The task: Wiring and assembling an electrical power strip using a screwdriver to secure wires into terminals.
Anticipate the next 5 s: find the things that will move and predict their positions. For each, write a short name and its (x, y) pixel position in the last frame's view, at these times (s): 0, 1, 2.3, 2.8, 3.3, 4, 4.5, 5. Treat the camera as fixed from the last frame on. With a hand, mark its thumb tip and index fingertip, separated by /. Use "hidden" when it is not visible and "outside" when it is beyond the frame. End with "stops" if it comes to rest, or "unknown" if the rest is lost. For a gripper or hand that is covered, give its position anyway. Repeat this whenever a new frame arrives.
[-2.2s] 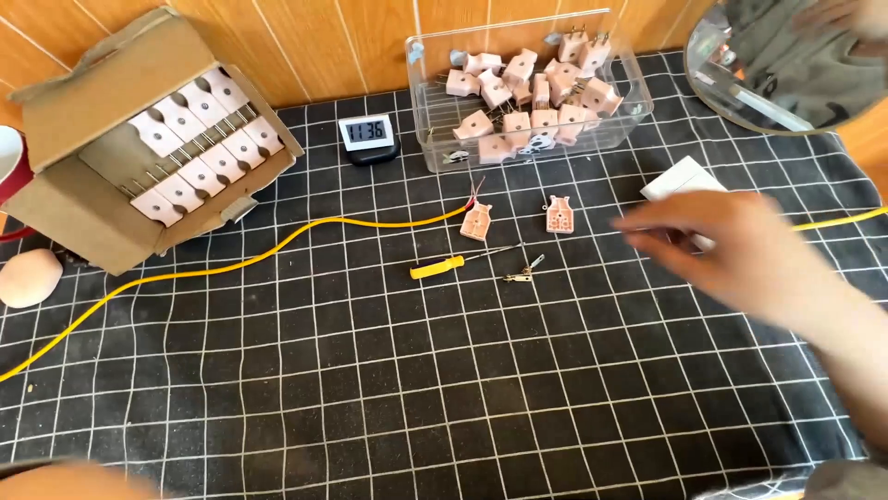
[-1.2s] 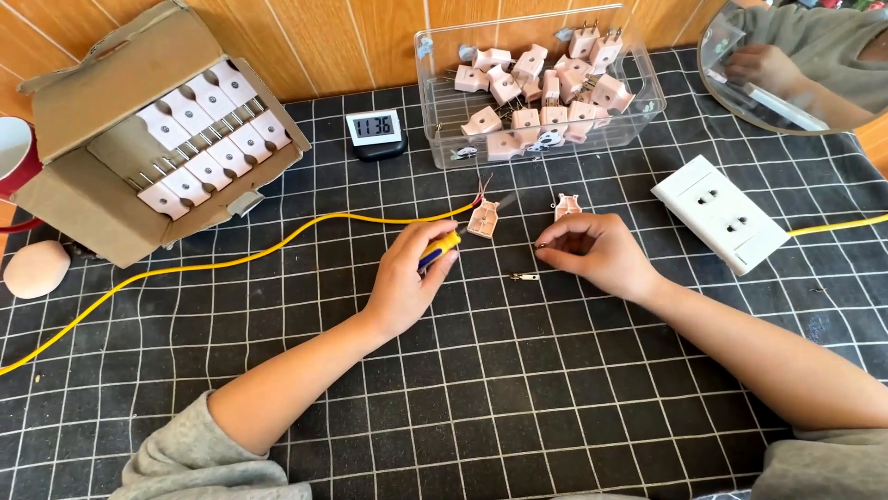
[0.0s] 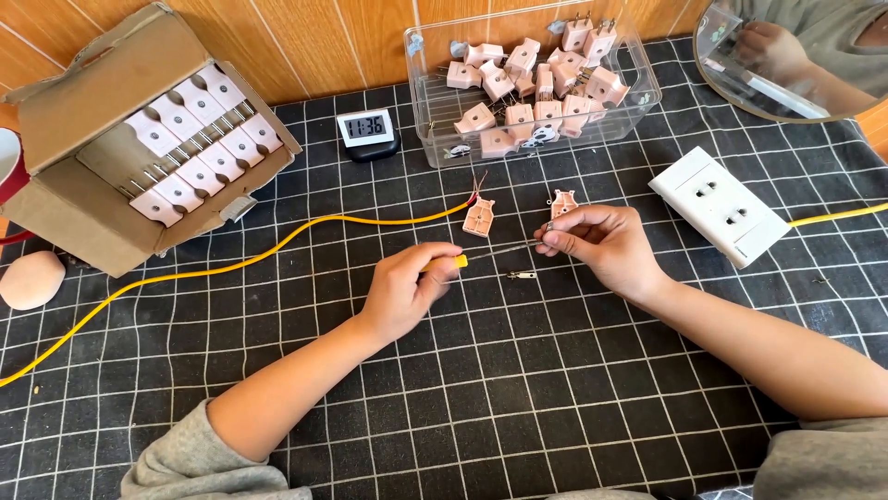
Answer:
yellow-handled screwdriver: (462, 260) (461, 253) (463, 256) (463, 251) (464, 252) (461, 256) (450, 246) (454, 250)
metal plug pin: (545, 235) (546, 231) (549, 231) (549, 227) (551, 229) (548, 231) (529, 252) (527, 247)
left hand: (455, 263)/(465, 249) (457, 261)/(465, 242) (453, 255)/(466, 243) (458, 256)/(465, 239) (458, 258)/(467, 242) (446, 245)/(462, 247) (434, 236)/(450, 239) (438, 240)/(451, 243)
right hand: (546, 239)/(545, 232) (554, 229)/(550, 225) (550, 235)/(552, 230) (553, 227)/(554, 222) (555, 224)/(553, 220) (549, 234)/(550, 227) (531, 247)/(527, 245) (526, 274)/(529, 264)

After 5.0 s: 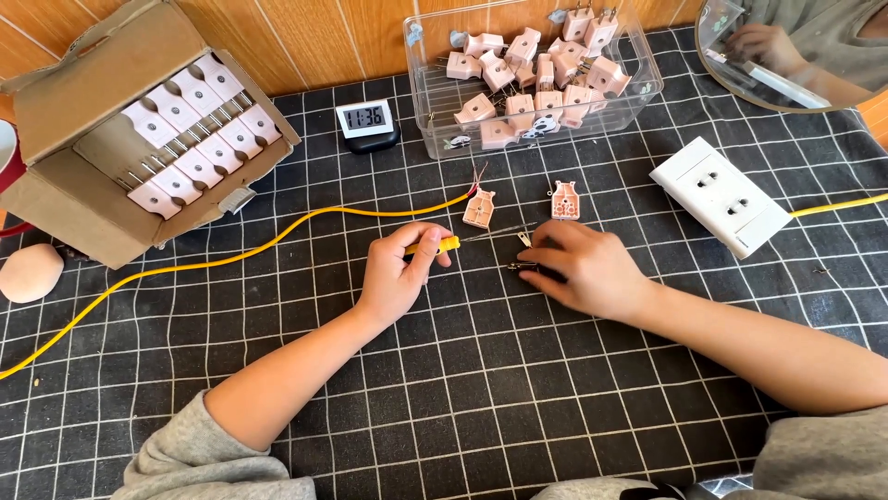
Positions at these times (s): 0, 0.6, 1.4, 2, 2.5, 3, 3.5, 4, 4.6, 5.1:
metal plug pin: (520, 265) (534, 283) (547, 223) (547, 226) stops
left hand: (436, 233)/(450, 236) (435, 234)/(451, 235) (452, 251)/(457, 232) (454, 252)/(468, 242) (453, 250)/(464, 231) (453, 249)/(462, 231) (457, 251)/(468, 233) (452, 250)/(466, 239) (457, 251)/(469, 232) (451, 247)/(465, 241)
right hand: (525, 268)/(528, 257) (525, 286)/(519, 285) (552, 223)/(540, 223) (552, 224)/(541, 217) (547, 229)/(540, 226) (549, 227)/(541, 227) (551, 224)/(544, 222) (555, 219)/(547, 216) (551, 226)/(544, 224) (552, 228)/(545, 225)

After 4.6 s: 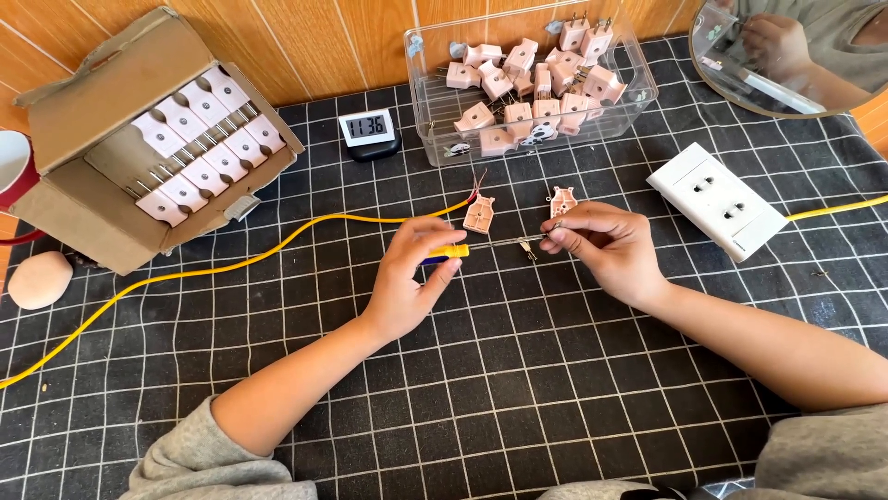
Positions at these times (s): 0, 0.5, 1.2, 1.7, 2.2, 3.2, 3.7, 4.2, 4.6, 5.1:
yellow-handled screwdriver: (462, 250) (462, 257) (488, 307) stops
metal plug pin: (551, 232) (549, 233) (547, 230) (534, 240) (541, 231) (529, 264) (530, 263) (529, 264) (529, 264) (543, 222)
yellow cable with stripped ends: (259, 257) (259, 257) (259, 257) (261, 265) (270, 314) (279, 305) (281, 309) (282, 304) (280, 300) (280, 313)
left hand: (455, 257)/(467, 238) (450, 253)/(463, 247) (490, 308)/(490, 299) (423, 245)/(436, 238) (447, 265)/(465, 254) (467, 292)/(484, 289) (467, 291)/(487, 286) (468, 294)/(485, 289) (469, 295)/(482, 291) (483, 317)/(480, 292)
right hand: (548, 232)/(541, 230) (549, 234)/(542, 231) (548, 229)/(538, 232) (542, 234)/(532, 232) (546, 231)/(536, 225) (537, 265)/(527, 256) (538, 261)/(529, 253) (537, 260)/(526, 252) (535, 259)/(524, 255) (551, 217)/(540, 215)

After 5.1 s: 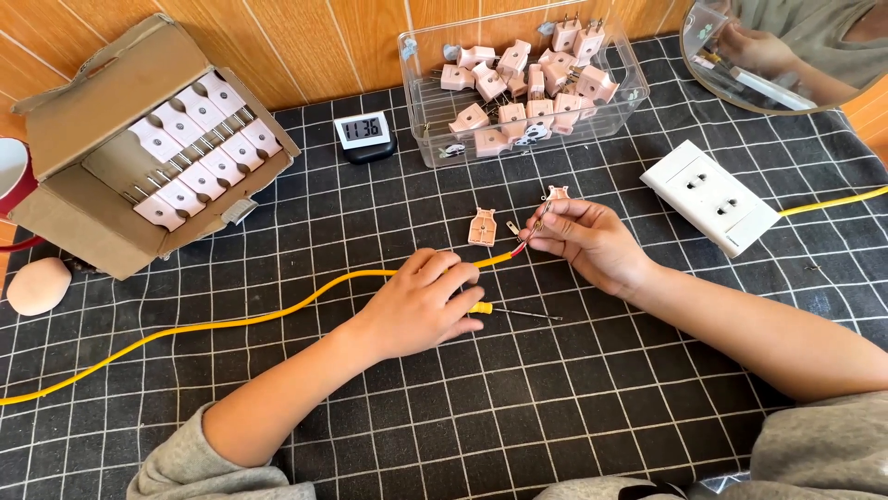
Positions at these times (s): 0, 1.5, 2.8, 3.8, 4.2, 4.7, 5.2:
yellow-handled screwdriver: (483, 307) (455, 261) (460, 259) (460, 292) (453, 280) stops
metal plug pin: (513, 229) (513, 229) (513, 229) (513, 229) (513, 229) (513, 229) (523, 254)
metal plug pin: (538, 221) (536, 236) (537, 233) (524, 222) (522, 226) (513, 205) (514, 208)
left hand: (480, 316)/(477, 291) (444, 266)/(454, 250) (456, 272)/(461, 259) (468, 287)/(466, 280) (458, 275)/(456, 268) stops
right hand: (546, 216)/(535, 215) (538, 231)/(532, 227) (540, 229)/(535, 225) (542, 229)/(530, 231) (536, 242)/(533, 253) (535, 234)/(521, 227) (536, 252)/(529, 246)

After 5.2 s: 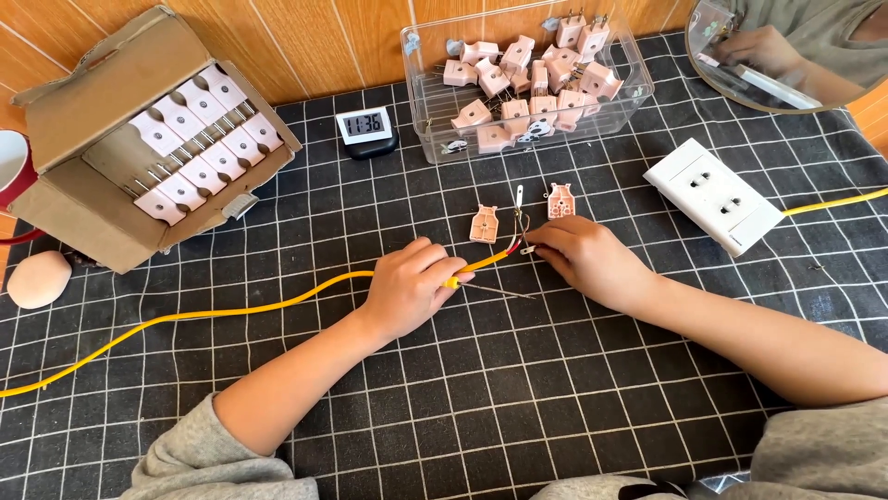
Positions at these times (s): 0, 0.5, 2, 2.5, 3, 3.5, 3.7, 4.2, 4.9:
yellow-handled screwdriver: (454, 282) (454, 285) (458, 293) (452, 284) (449, 260) (451, 257) (453, 259) (452, 260) (451, 249)
metal plug pin: (529, 250) (534, 251) (543, 229) (539, 231) (543, 238) (539, 243) stops
left hand: (462, 277)/(463, 268) (466, 278)/(464, 270) (471, 286)/(466, 281) (459, 284)/(459, 271) (444, 264)/(452, 253) (445, 265)/(457, 258) (442, 267)/(455, 258) (445, 268)/(453, 254) (445, 253)/(451, 246)
right hand: (540, 249)/(534, 243) (544, 250)/(539, 245) (546, 228)/(538, 223) (544, 233)/(534, 230) (545, 241)/(537, 235) (542, 252)/(538, 243) stops

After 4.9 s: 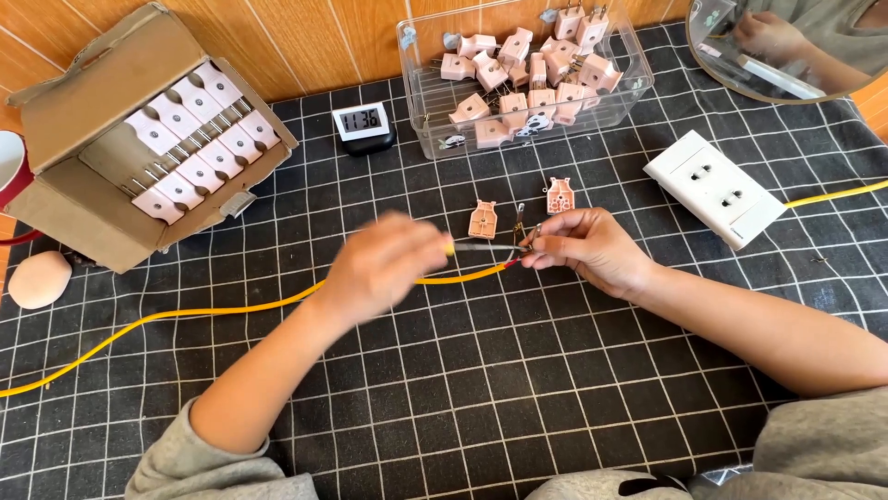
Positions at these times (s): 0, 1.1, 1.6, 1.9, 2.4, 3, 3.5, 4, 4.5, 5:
yellow-handled screwdriver: (448, 247) (403, 213) stops
metal plug pin: (531, 237) (516, 196) (505, 197) (511, 197) (519, 203) (529, 210) (528, 215) (528, 215) (518, 224) (526, 219)
metal plug pin: (519, 218) (507, 193) (495, 191) (500, 191) (507, 198) (517, 207) (516, 211) (515, 211) (504, 223) (514, 218)
yellow cable with stripped ends: (280, 303) (281, 316) (278, 314) (278, 315) (272, 321) (285, 322) (286, 323) (287, 328) (248, 332) (221, 333)
pink plug shell half with inner slots: (559, 196) (559, 203) (594, 227) (557, 233) (531, 223) (522, 222) (524, 226) (522, 230) (516, 240) (518, 237)
left hand: (443, 250)/(448, 244) (468, 272)/(475, 265) (469, 272)/(477, 265) (471, 271)/(487, 257) (464, 268)/(488, 253) (456, 269)/(484, 255) (459, 275)/(486, 261) (466, 286)/(494, 272) (493, 239)/(503, 223) (505, 207)/(511, 202)
right hand: (537, 246)/(535, 239) (581, 207)/(548, 200) (593, 233)/(582, 218) (560, 232)/(557, 224) (516, 231)/(507, 217) (516, 239)/(500, 210) (517, 223)/(500, 216) (515, 218)/(492, 216) (505, 232)/(489, 231) (506, 229)/(492, 237)

